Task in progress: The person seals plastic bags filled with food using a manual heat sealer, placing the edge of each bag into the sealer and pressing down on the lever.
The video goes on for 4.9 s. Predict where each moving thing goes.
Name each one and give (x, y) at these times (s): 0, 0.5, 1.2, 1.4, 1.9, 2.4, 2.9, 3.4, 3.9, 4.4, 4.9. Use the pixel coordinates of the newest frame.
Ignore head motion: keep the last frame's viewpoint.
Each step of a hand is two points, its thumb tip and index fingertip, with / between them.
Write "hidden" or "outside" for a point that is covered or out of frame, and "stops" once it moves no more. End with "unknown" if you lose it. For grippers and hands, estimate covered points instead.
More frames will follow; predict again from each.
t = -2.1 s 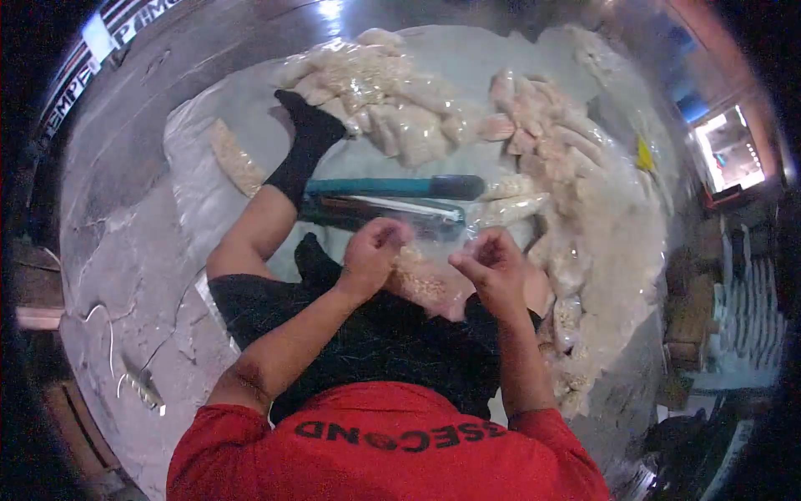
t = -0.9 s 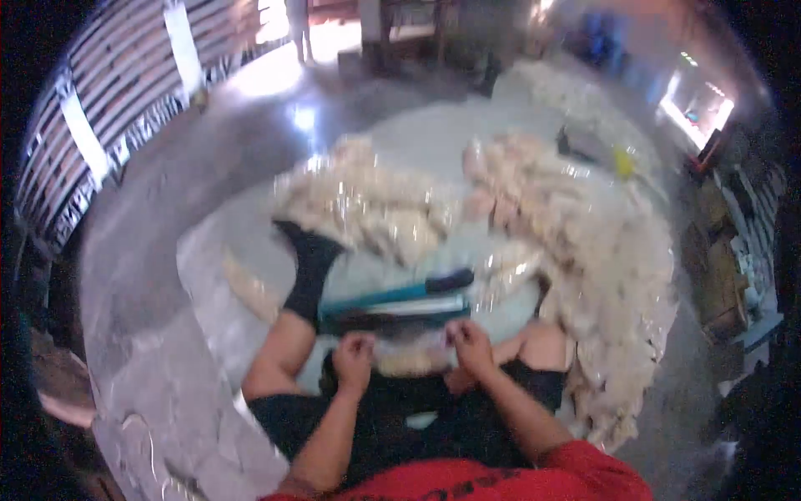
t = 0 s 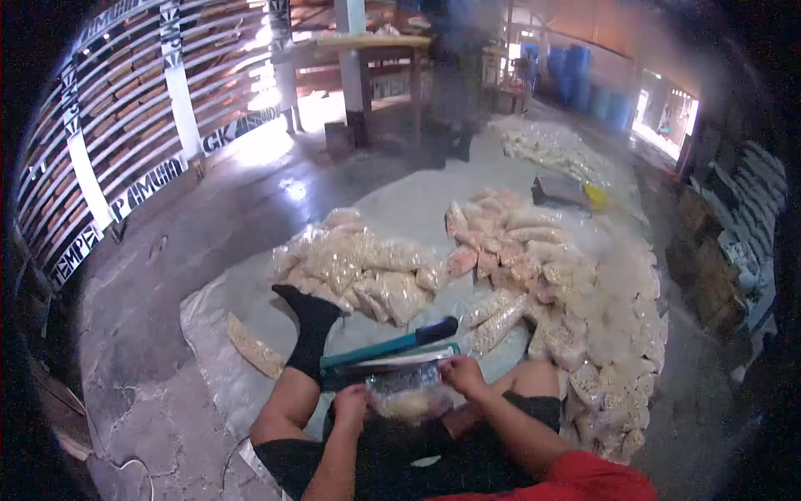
clear plastic bag of soybeans: (407, 400) (405, 393) (400, 391) (400, 392) (399, 393) (394, 395) (395, 392) stops
left hand: (365, 387)/(370, 389) (369, 374)/(371, 375) stops
right hand: (438, 362)/(443, 372) (439, 361)/(437, 368) (432, 359)/(432, 367) (433, 359)/(433, 368) (433, 359)/(437, 368) (432, 325)/(439, 316) (433, 324)/(439, 318) (416, 391)/(429, 388) (426, 384)/(441, 378) (418, 330)/(432, 321) (426, 336)/(432, 336)

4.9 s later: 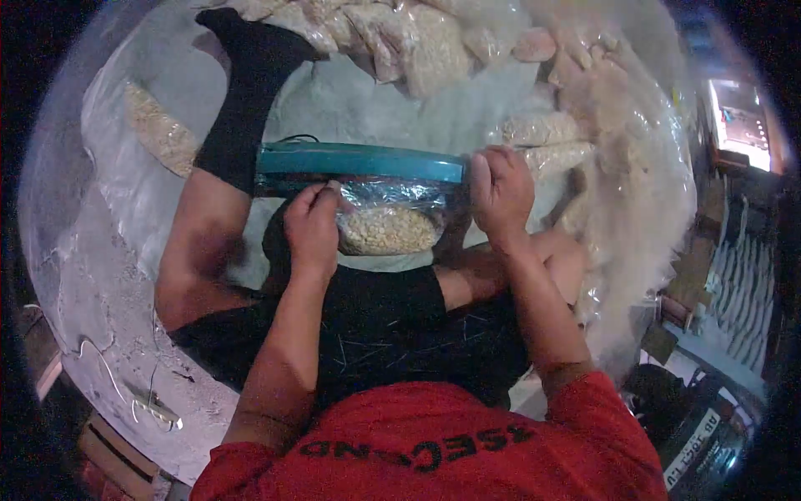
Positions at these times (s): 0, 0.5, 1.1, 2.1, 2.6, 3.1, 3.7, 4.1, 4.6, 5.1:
teal manual heat sealer: (369, 169) (367, 169) (371, 170) (383, 186) (389, 157) stops
clear plastic bag of soybeans: (388, 225) (391, 239) (389, 212) (398, 182) (399, 191) (399, 213) (508, 280) (510, 282) (229, 1) outside
left hand: (334, 190)/(343, 199) (331, 191)/(337, 188) (334, 192)/(341, 191) (336, 187)/(343, 190) (333, 187)/(340, 191) (383, 235)/(380, 233) (507, 316)/(524, 305) (523, 394)/(555, 368) unknown
right hand: (477, 158)/(481, 158) (479, 161)/(483, 151) (479, 165)/(487, 158) (509, 183)/(525, 175) (461, 184)/(471, 183) (448, 292)/(451, 277) (567, 365)/(575, 335) (574, 354)/(566, 341) (581, 193)/(581, 193) (613, 193)/(615, 191)

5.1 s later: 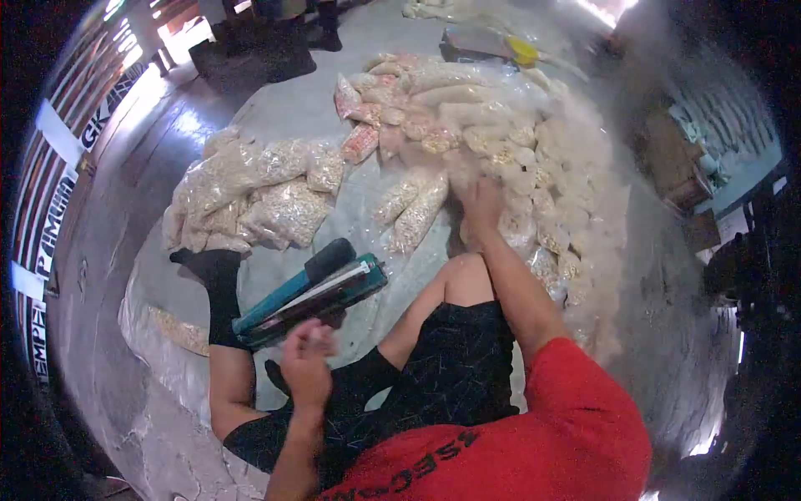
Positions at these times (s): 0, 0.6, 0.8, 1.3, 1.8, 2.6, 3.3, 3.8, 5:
clear plastic bag of soybeans: (466, 182) (395, 332) (351, 355) (332, 346) (329, 347) (331, 341) (329, 339) (324, 332) (323, 330)
left hand: (311, 328)/(313, 322) (371, 345)/(360, 327) (316, 351)/(309, 353) (295, 352)/(293, 350) (281, 340)/(290, 340) (282, 329)/(290, 332) (283, 332)/(289, 332) (278, 325)/(284, 326) (275, 319)/(280, 320)
right hand: (472, 187)/(476, 183) (415, 296)/(409, 288) (375, 312)/(371, 305) (361, 315)/(364, 311) (352, 305)/(354, 302) (351, 290)/(355, 295) (352, 290)/(355, 298) (348, 285)/(350, 293) (347, 283)/(359, 289)

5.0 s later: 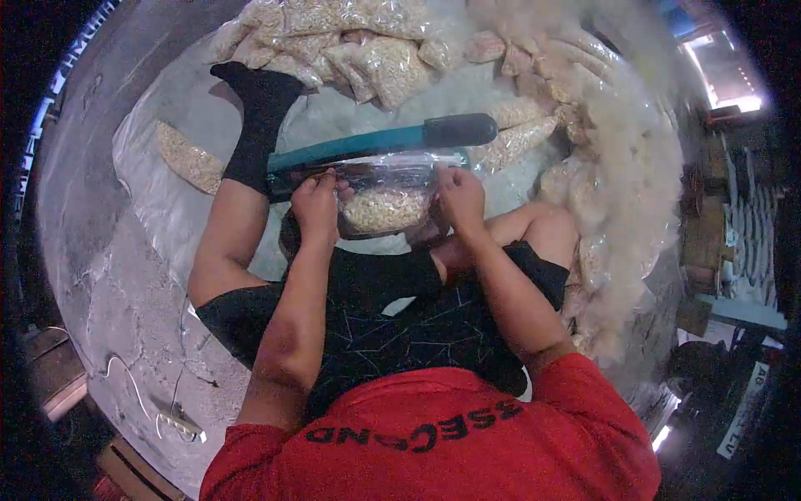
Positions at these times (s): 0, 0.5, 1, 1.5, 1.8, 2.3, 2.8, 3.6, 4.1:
teal manual heat sealer: (373, 155) (362, 158) (355, 163) (353, 164) (354, 162) (353, 163) (354, 162) (368, 155) (368, 155)
right hand: (439, 167)/(441, 180) (445, 130)/(457, 111) (433, 151)/(436, 134) (433, 150)/(434, 133) (432, 150)/(436, 133) (430, 155)/(435, 136) (429, 160)/(437, 138) (455, 172)/(466, 160) (428, 164)/(438, 154)

